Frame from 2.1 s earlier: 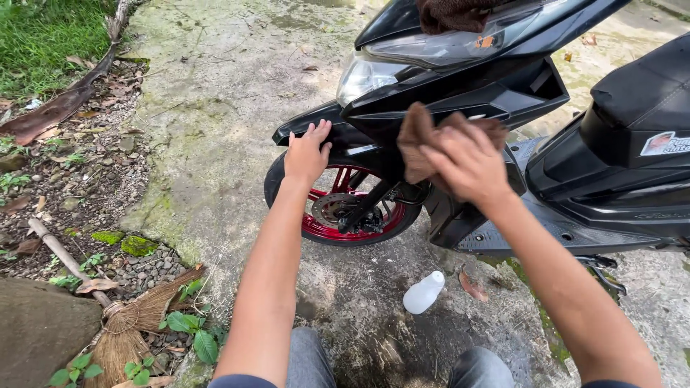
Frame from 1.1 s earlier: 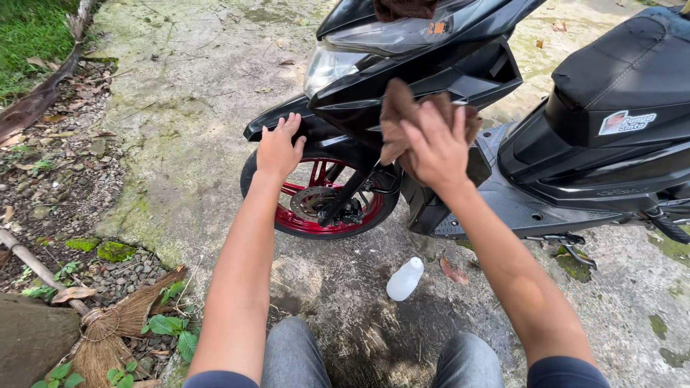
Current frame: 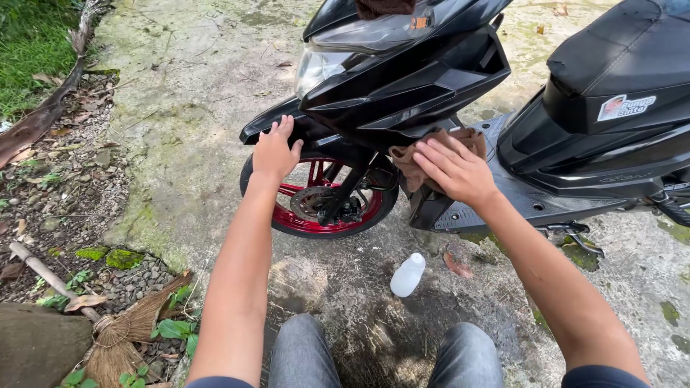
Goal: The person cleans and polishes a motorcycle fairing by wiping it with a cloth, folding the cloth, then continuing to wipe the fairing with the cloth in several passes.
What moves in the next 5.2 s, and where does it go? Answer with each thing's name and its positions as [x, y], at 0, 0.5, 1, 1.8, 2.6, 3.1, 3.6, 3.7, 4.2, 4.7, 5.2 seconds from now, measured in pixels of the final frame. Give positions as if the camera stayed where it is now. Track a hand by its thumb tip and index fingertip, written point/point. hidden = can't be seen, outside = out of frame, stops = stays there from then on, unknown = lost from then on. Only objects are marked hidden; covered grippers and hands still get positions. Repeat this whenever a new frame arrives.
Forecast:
brown microfiber cloth: [434, 158] [419, 156] [404, 147] [447, 117] [450, 149] [442, 199] [423, 215] [426, 216] [421, 221] [413, 226] [433, 208]
left hand: [300, 144]/[292, 118] [301, 146]/[292, 118] [304, 153]/[291, 115] [380, 71]/[370, 39] [380, 74]/[371, 39] [386, 64]/[382, 39] [379, 67]/[372, 56] [374, 81]/[367, 79] [388, 128]/[378, 109] [388, 138]/[379, 112] [370, 143]/[371, 120]
right hand: [430, 166]/[411, 152] [420, 161]/[402, 141] [401, 151]/[409, 125] [444, 123]/[455, 116] [452, 145]/[449, 124] [447, 205]/[431, 187] [429, 231]/[411, 207] [433, 226]/[409, 208] [421, 230]/[408, 213] [411, 234]/[403, 222] [433, 212]/[423, 201]

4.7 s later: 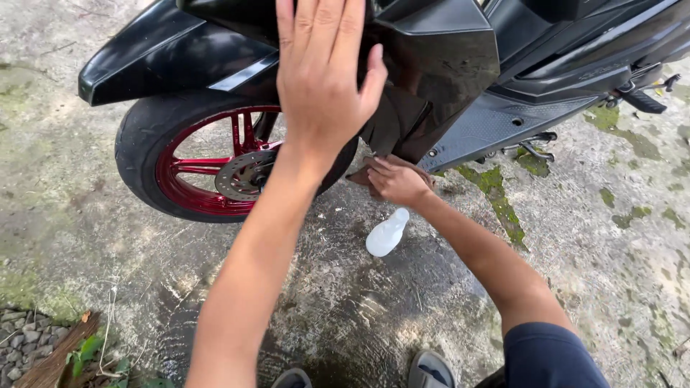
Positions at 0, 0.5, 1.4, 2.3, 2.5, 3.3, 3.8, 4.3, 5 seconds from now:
brown microfiber cloth: [386, 176] [415, 148] [414, 135] [387, 112] [407, 141] [468, 52] [451, 52] outside outside
left hand: [376, 43]/outside [345, 58]/[347, 5] [336, 55]/[341, 2] [333, 56]/[340, 8] [333, 56]/[341, 7] [339, 58]/[343, 1] [291, 58]/[294, 3] [221, 60]/outside [203, 66]/[175, 28]
right hand: [386, 186]/[372, 174] [413, 154]/[402, 142] [411, 142]/[409, 115] [383, 123]/[376, 95] [406, 150]/[398, 126] [460, 75]/[486, 23] [447, 77]/[452, 27] outside outside

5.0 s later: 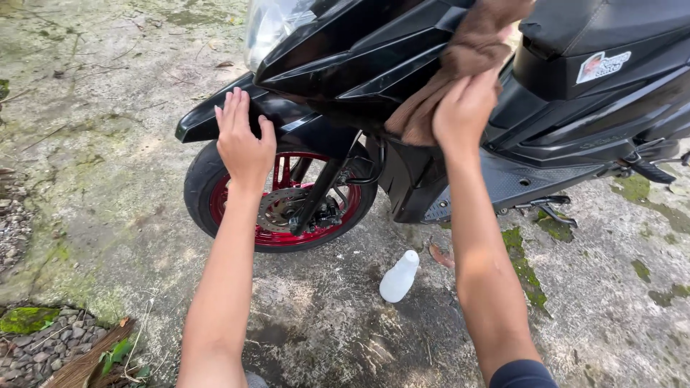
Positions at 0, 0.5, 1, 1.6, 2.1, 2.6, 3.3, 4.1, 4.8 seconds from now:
brown microfiber cloth: [458, 73] [377, 99] [317, 96] [422, 75] [425, 78] [481, 26] [446, 53] [327, 97] [295, 92]
right hand: [467, 74]/[471, 57] [367, 101]/[356, 74] [303, 108]/[290, 74] [418, 77]/[414, 43] [423, 83]/[421, 51] [476, 23]/outside [424, 63]/[421, 57] [302, 110]/[291, 103] [283, 109]/[266, 89]

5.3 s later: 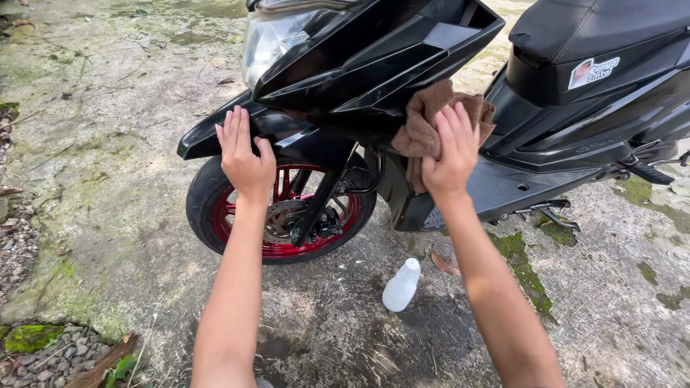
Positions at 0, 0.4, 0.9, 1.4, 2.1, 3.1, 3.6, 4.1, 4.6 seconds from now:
brown microfiber cloth: [439, 130] [431, 135] [422, 109] [412, 110] [449, 102] [452, 130] [448, 136] [460, 148] [371, 131]
right hand: [438, 138]/[434, 112] [432, 143]/[424, 118] [401, 115]/[437, 80] [396, 118]/[425, 79] [443, 102]/[460, 81] [447, 145]/[456, 110] [433, 149]/[455, 120] [457, 161]/[464, 130] [371, 150]/[348, 121]

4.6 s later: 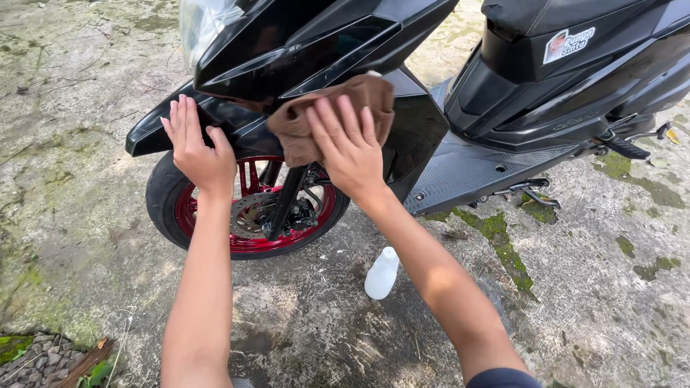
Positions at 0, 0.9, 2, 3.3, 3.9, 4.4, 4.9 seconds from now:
brown microfiber cloth: [332, 119] [405, 167] [388, 167] [399, 202] [412, 157] [366, 121] [371, 121]
left hand: [206, 127]/[190, 95] [209, 128]/[192, 95] [214, 125]/[188, 93] [252, 125]/[232, 92] stops
right hand: [334, 139]/[306, 110] [404, 176]/[392, 161] [391, 180]/[377, 155] [410, 212]/[391, 193] [408, 177]/[409, 144] [363, 133]/[355, 104] [358, 138]/[360, 107]

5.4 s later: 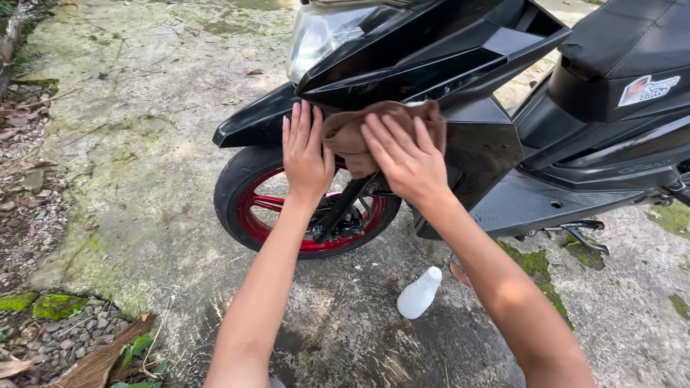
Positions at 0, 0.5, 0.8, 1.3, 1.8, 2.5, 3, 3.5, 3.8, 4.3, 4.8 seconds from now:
brown microfiber cloth: [383, 135] [441, 102] [336, 105] [487, 85] [466, 101] [436, 141] [451, 143] [424, 153] [480, 204] [472, 164] [495, 171]
left hand: [324, 137]/[320, 105] [325, 140]/[317, 107] [329, 146]/[316, 119] [328, 142]/[315, 110] [326, 144]/[315, 111] [326, 138]/[317, 107] stops
right hand: [381, 151]/[359, 123] [429, 109]/[422, 83] [331, 125]/[313, 94] [482, 102]/[483, 57] [450, 101]/[460, 72] [433, 158]/[433, 130] [442, 152]/[445, 125] [417, 159]/[407, 136] [476, 208]/[478, 194] [456, 170]/[464, 163] [484, 179]/[480, 154]

